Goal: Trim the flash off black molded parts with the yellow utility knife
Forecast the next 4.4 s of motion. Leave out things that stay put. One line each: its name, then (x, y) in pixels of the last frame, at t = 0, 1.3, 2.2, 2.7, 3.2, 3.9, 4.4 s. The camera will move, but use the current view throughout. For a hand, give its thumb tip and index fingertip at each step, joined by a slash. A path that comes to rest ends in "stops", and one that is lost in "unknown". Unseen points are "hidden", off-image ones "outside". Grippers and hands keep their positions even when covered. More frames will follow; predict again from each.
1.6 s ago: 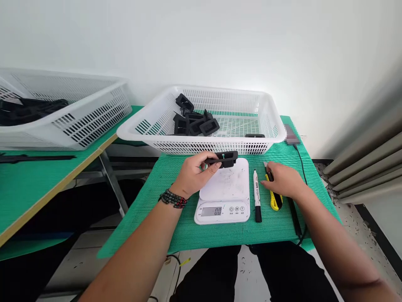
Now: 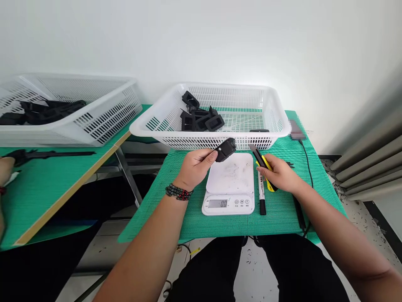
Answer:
black molded plastic part: (225, 149) (235, 163) (235, 163) (235, 163) (234, 163) (229, 159) (229, 160)
yellow utility knife: (264, 169) (273, 175) (273, 175) (273, 175) (275, 173) (267, 163) (255, 165)
left hand: (219, 153)/(210, 165) (213, 148)/(212, 156) (222, 156)/(224, 157) (217, 164)/(228, 163) (217, 167)/(228, 163) (229, 168)/(229, 163) (230, 169)/(227, 167)
right hand: (258, 168)/(265, 169) (265, 163)/(269, 161) (265, 166)/(267, 160) (267, 172)/(266, 159) (270, 174)/(271, 171) (260, 161)/(264, 165) (254, 169)/(252, 169)

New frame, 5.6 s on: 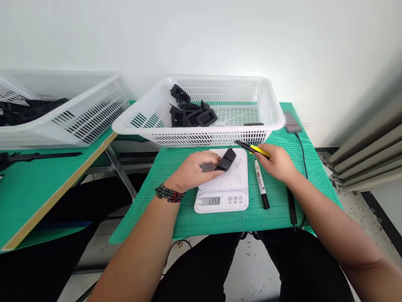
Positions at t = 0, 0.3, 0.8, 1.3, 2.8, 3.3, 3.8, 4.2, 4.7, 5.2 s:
yellow utility knife: (256, 150) (242, 167) (252, 156) (252, 154) (252, 158) stops
left hand: (225, 172)/(220, 171) (226, 172)/(219, 171) (226, 172)/(219, 172) (225, 172)/(218, 172) (222, 168)/(215, 174) (222, 164)/(212, 174) (221, 164)/(214, 173) (221, 164)/(214, 173) (220, 164)/(213, 173) (218, 164)/(217, 171)
right hand: (256, 154)/(254, 157) (245, 169)/(241, 170) (252, 159)/(250, 161) (253, 158)/(253, 160) (251, 161)/(252, 164) stops

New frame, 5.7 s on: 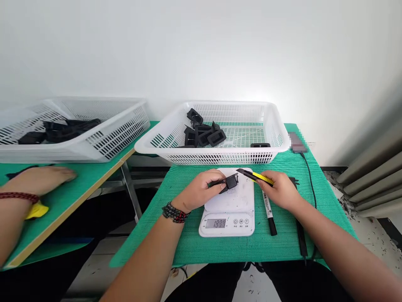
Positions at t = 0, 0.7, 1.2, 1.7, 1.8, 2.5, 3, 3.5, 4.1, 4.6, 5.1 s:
black molded plastic part: (229, 183) (229, 182) (229, 182) (229, 181) (229, 181) (229, 181) (229, 182) (230, 182) (228, 182) (228, 178) (228, 205)
yellow utility knife: (258, 177) (258, 176) (259, 177) (259, 176) (259, 176) (257, 177) (257, 177) (258, 176) (258, 176) (260, 174) (299, 214)
left hand: (226, 183)/(226, 189) (226, 183)/(226, 189) (226, 183)/(223, 191) (227, 182)/(223, 192) (227, 183)/(224, 191) (227, 183)/(222, 192) (226, 184)/(223, 192) (227, 183)/(221, 192) (226, 182)/(223, 190) (226, 182)/(231, 178) (221, 206)/(231, 197)
right hand: (258, 181)/(261, 187) (259, 180)/(261, 186) (259, 181)/(261, 186) (259, 179)/(262, 186) (259, 179)/(262, 186) (258, 180)/(262, 187) (258, 180)/(261, 187) (259, 179)/(261, 185) (259, 179)/(260, 184) (258, 177)/(258, 182) (297, 211)/(288, 217)

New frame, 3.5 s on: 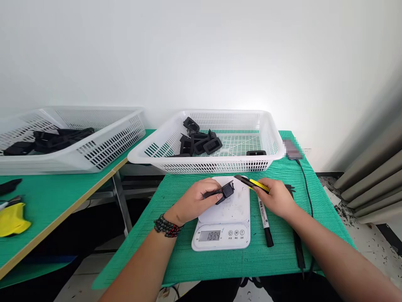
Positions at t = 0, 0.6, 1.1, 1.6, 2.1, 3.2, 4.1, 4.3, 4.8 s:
black molded plastic part: (225, 191) (224, 191) (224, 188) (222, 217) outside (218, 224) (209, 222) (211, 225) (215, 224)
yellow utility knife: (254, 185) (254, 185) (257, 183) (294, 224) outside (251, 231) (253, 211) (247, 218) (246, 220)
left hand: (223, 192)/(217, 202) (222, 192)/(219, 200) (222, 192)/(227, 187) (215, 219)/(226, 208) unknown
right hand: (255, 188)/(257, 194) (255, 187)/(256, 193) (254, 186)/(255, 191) (292, 222)/(284, 228) outside/(316, 295) (250, 244)/(242, 211) (251, 223)/(246, 202) (248, 229)/(241, 208) (246, 225)/(240, 201)

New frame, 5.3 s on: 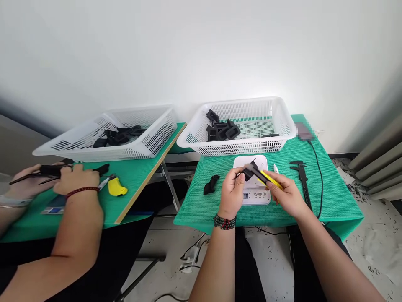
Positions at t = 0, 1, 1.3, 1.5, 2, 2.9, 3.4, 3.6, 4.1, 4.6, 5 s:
black molded plastic part: (249, 171) (245, 173) (248, 175) (247, 174) (244, 175) (255, 171) (260, 170) (261, 169) (258, 173) (250, 174) (251, 173)
yellow utility knife: (265, 178) (265, 178) (269, 174) (270, 173) (268, 174) (274, 171) (274, 170) (275, 172) (272, 174) (268, 181) (270, 181)
left hand: (245, 173)/(247, 170) (245, 175)/(249, 174) (246, 179)/(251, 178) (246, 179)/(251, 177) (233, 176)/(245, 172) (248, 178)/(252, 172) unknown
right hand: (267, 182)/(262, 172) (265, 184)/(261, 178) (269, 179)/(263, 177) (271, 179)/(266, 177) (268, 180)/(266, 182) (274, 177)/(271, 177) (273, 175)/(275, 178) (268, 182)/(271, 178) (267, 189)/(268, 180) (270, 186)/(267, 184) (272, 184)/(270, 185)

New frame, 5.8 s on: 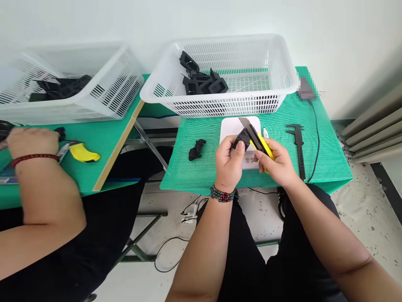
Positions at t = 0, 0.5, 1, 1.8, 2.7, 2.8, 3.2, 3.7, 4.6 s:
black molded plastic part: (242, 140) (242, 135) (252, 141) (251, 144) (258, 142) (262, 139) (236, 137) (254, 144) (262, 146)
yellow utility knife: (259, 143) (268, 137) (269, 134) (263, 141) (272, 140) (270, 141) (261, 143) (267, 139) (268, 143)
left hand: (242, 142)/(245, 143) (240, 147)/(243, 140) (255, 150)/(256, 140) (249, 150)/(253, 148) (249, 156)/(255, 150) (255, 155)/(258, 149) (235, 141)/(240, 141) (252, 150)/(254, 143) (263, 163)/(264, 159)
right hand: (254, 152)/(253, 142) (268, 140)/(268, 149) (255, 150)/(262, 143) (262, 145)/(260, 144) (274, 135)/(270, 142) (268, 141)/(265, 139) (260, 150)/(255, 146) (262, 145)/(261, 142) (269, 140)/(264, 142)

